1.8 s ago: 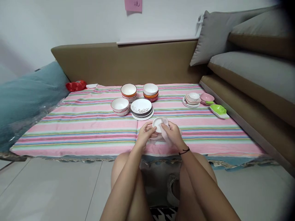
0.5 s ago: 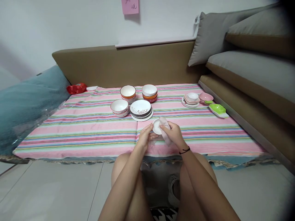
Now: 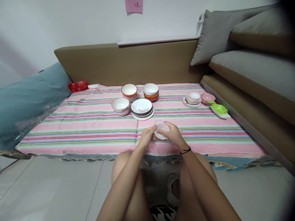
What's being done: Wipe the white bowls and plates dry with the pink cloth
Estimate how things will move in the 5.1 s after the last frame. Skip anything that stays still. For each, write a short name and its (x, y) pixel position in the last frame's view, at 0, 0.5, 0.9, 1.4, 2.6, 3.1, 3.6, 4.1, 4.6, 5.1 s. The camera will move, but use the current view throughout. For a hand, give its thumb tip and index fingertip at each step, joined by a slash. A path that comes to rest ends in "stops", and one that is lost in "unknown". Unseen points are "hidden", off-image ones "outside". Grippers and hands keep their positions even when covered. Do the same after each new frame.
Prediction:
pink cloth: (162, 131) (163, 132) (163, 132) (163, 132) (164, 132) (162, 129) (160, 129) (162, 133) (165, 139) (165, 135)
left hand: (158, 125)/(160, 131) (160, 126)/(160, 132) (159, 125)/(159, 131) (160, 126)/(160, 133) (160, 128)/(160, 133) (159, 127)/(155, 121) (158, 128)/(154, 118) (157, 131)/(161, 126) (160, 129)/(156, 124) (160, 129)/(157, 126)
right hand: (158, 130)/(159, 126) (159, 128)/(161, 128) (160, 128)/(158, 126) (163, 128)/(162, 128) (161, 133)/(160, 127) (163, 129)/(161, 129) (160, 133)/(158, 127) (160, 130)/(158, 127) (165, 128)/(162, 126) (163, 132)/(160, 123)

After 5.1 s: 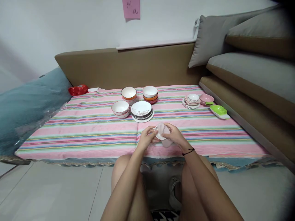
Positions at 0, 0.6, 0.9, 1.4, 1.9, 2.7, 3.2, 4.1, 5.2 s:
right hand: (163, 134)/(160, 126) (162, 127)/(162, 127) (159, 129)/(160, 127) (163, 134)/(161, 127) (162, 128)/(161, 127) (164, 127)/(162, 127) (159, 130)/(162, 126) (159, 133)/(160, 126) (165, 126)/(168, 121)

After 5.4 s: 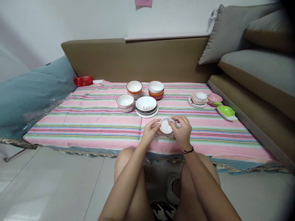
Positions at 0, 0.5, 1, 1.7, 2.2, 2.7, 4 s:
pink cloth: (170, 134) (171, 135) (171, 135) (168, 137) (166, 129) (166, 131) (164, 133)
left hand: (162, 125)/(162, 120) (163, 126)/(163, 121) (163, 125)/(162, 121) (163, 124)/(161, 122) (160, 122)/(160, 122) (163, 125)/(162, 125) (161, 122)/(161, 129)

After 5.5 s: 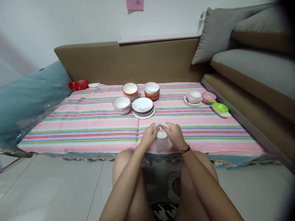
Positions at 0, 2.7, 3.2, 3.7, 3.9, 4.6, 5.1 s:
small white dish: (162, 132) (168, 128) (167, 127) (172, 128) (175, 129) (169, 121) (160, 109)
pink cloth: (161, 142) (160, 136) (160, 135) (161, 137) (163, 138) (168, 136) (161, 126)
right hand: (161, 125)/(166, 132) (172, 122)/(170, 121) (171, 123)/(169, 122) (175, 125)/(174, 125) (177, 127)/(176, 126) (170, 120)/(169, 121) (164, 107)/(164, 111)

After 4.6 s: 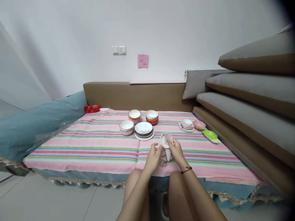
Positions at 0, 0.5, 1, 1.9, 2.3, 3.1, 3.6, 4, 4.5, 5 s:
small white dish: (166, 141) (160, 131) stops
pink cloth: (165, 153) (160, 146) (160, 146) stops
left hand: (161, 145)/(160, 145) (161, 129)/(160, 130) (159, 129)/(160, 131) (156, 129)/(156, 131) (157, 130)/(160, 132) (155, 128)/(157, 130) stops
right hand: (167, 139)/(166, 141) (163, 130)/(163, 134) (160, 129)/(160, 130) (162, 130)/(162, 135) (162, 130)/(161, 132) (162, 130)/(161, 131) (162, 130)/(161, 131) (161, 130)/(161, 132) (162, 130)/(163, 132) (160, 131)/(162, 130)

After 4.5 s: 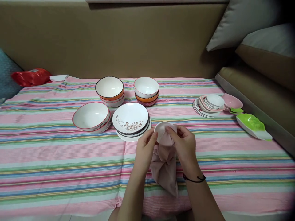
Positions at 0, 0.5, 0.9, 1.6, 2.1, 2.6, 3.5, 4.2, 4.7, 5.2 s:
small white dish: (164, 133) (165, 134) (165, 136) (160, 135) (163, 137) (158, 136) (135, 130) (148, 135) (159, 136) (158, 135)
pink cloth: (165, 163) (164, 165) (166, 164) (165, 162) (164, 159) (162, 154) (159, 150) (172, 156) (175, 155) (175, 155)
left hand: (159, 131)/(161, 128) (158, 130)/(161, 126) (166, 137)/(163, 128) (158, 130)/(161, 128) (169, 141)/(165, 126) (156, 135)/(159, 127) (139, 126)/(139, 122) (148, 131)/(152, 128) (157, 132)/(161, 127) (156, 132)/(159, 126)
right hand: (168, 128)/(169, 129) (163, 131)/(166, 127) (166, 127)/(169, 128) (163, 130)/(163, 130) (162, 130)/(166, 135) (161, 128)/(162, 131) (174, 137)/(173, 139) (166, 133)/(162, 131) (164, 132)/(168, 127) (162, 132)/(165, 132)

